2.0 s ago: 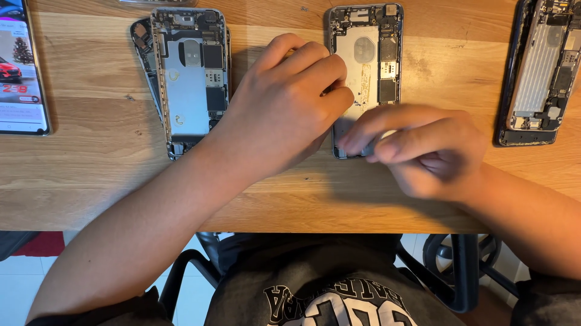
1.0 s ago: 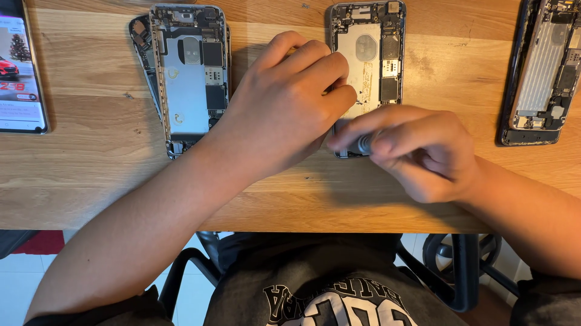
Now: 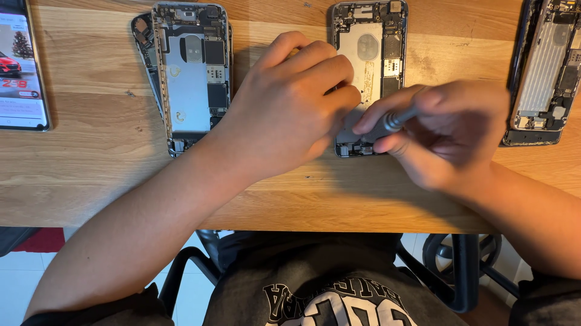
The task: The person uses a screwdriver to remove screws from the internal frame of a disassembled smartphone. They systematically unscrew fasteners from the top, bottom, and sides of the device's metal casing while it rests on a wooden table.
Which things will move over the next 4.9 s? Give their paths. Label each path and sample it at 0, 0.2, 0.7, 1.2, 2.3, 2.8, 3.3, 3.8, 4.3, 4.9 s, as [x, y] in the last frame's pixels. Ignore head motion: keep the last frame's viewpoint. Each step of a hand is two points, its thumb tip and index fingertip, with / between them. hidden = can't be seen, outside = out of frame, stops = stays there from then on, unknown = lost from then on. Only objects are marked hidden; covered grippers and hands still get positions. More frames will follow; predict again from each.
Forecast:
gray metal precision screwdriver: [390, 121] [383, 120] [373, 129] [370, 139] [371, 138] [381, 138] [372, 142] stops
left hand: [336, 106]/[341, 108] [341, 99]/[340, 109] [332, 100]/[328, 106] [320, 107]/[326, 104] [317, 103]/[323, 107] [315, 96]/[324, 106] [319, 97]/[324, 106] [320, 96]/[324, 106] [322, 96]/[324, 106] [325, 94]/[324, 107]
right hand: [382, 140]/[430, 101] [375, 145]/[411, 101] [366, 152]/[391, 115] [365, 164]/[379, 140] [370, 145]/[381, 141] [387, 141]/[395, 144] [375, 149]/[381, 150] [377, 145]/[385, 146] stops

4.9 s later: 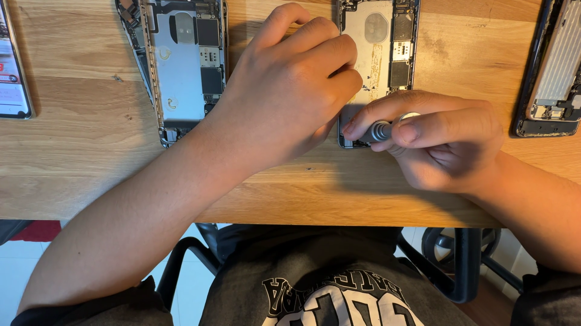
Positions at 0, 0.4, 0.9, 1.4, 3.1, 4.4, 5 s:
gray metal precision screwdriver: [382, 130] [390, 129] [471, 52] [460, 65] [474, 16] [507, 65] [479, 83]
left hand: [330, 80]/[330, 94] [340, 76]/[331, 92] [370, 110]/[363, 103] [383, 105]/[373, 100] [365, 158]/[399, 18] [358, 160]/[380, 20] [358, 162]/[373, 25]
right hand: [386, 135]/[398, 136] [398, 134]/[410, 130] [453, 73]/[531, 9] [441, 79]/[531, 9] outside/[512, 0] [486, 82]/outside [466, 85]/[552, 59]

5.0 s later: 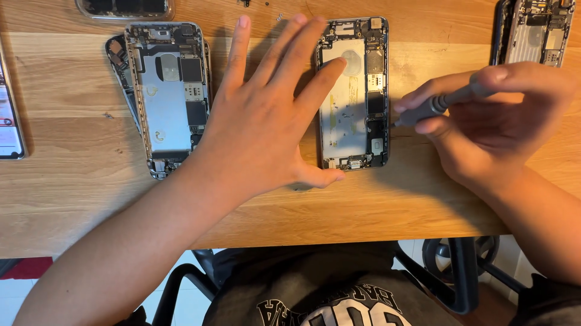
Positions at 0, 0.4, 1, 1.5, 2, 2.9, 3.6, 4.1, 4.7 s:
gray metal precision screwdriver: [438, 104] [424, 145] [423, 145] [423, 148] [423, 156] [419, 158] [412, 155] [424, 98] [382, 79]
left hand: [339, 180]/[340, 57] [345, 179]/[336, 50] [341, 177]/[329, 49] [344, 177]/[330, 49] [344, 176]/[331, 49] [344, 173]/[330, 50] [344, 175]/[329, 50] [342, 172]/[331, 49] [349, 148]/[331, 107]
right hand: [429, 106]/[492, 84] [424, 163]/[460, 136] [430, 166]/[450, 139] [434, 169]/[450, 143] [442, 179]/[441, 171] [412, 183]/[444, 162] [422, 173]/[434, 156] [407, 106]/[466, 71] [372, 98]/[423, 58]

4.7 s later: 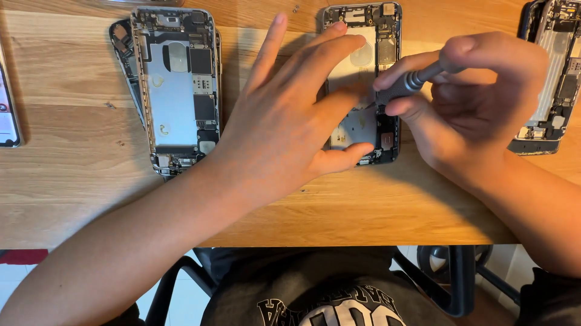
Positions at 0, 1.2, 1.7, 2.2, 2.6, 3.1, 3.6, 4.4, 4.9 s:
gray metal precision screwdriver: [411, 81] [432, 94] [433, 94] [433, 96] [442, 113] [410, 147] [408, 149] [405, 173] [406, 169]
left hand: [366, 151]/[351, 107] [358, 131]/[349, 131] [360, 131]/[351, 131] [363, 129]/[354, 130] [358, 178]/[352, 141] [344, 181]/[342, 150] [343, 181]/[345, 146] [340, 161]/[335, 146] [337, 159]/[336, 146]
right hand: [397, 100]/[462, 62] [410, 110]/[499, 67] [410, 109]/[497, 70] [408, 112]/[497, 72] [421, 119]/[530, 76] [419, 176]/[436, 143] [406, 175]/[430, 141] [430, 205]/[421, 164] [433, 209]/[422, 185]

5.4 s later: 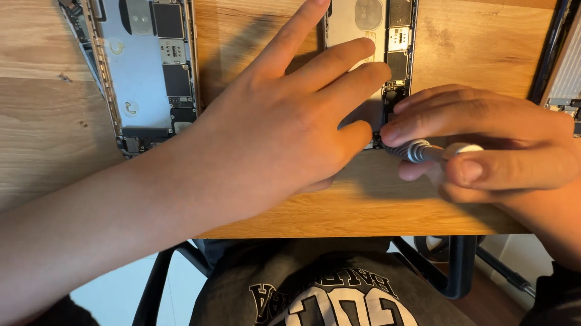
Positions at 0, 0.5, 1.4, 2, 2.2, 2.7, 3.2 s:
gray metal precision screwdriver: [418, 151] [431, 153] [403, 154] [402, 165] [401, 165] [394, 179] [396, 179]
left hand: [331, 121]/[334, 128] [330, 164]/[337, 140] [332, 150]/[336, 134] [329, 158]/[337, 133] [330, 159]/[338, 133] [332, 154]/[330, 134] [332, 143]/[330, 133]
right hand: [443, 172]/[412, 144] [482, 171]/[407, 145] [436, 176]/[410, 156] [435, 193]/[392, 148] [429, 196]/[392, 148] [415, 229]/[394, 178] [420, 231]/[401, 180]

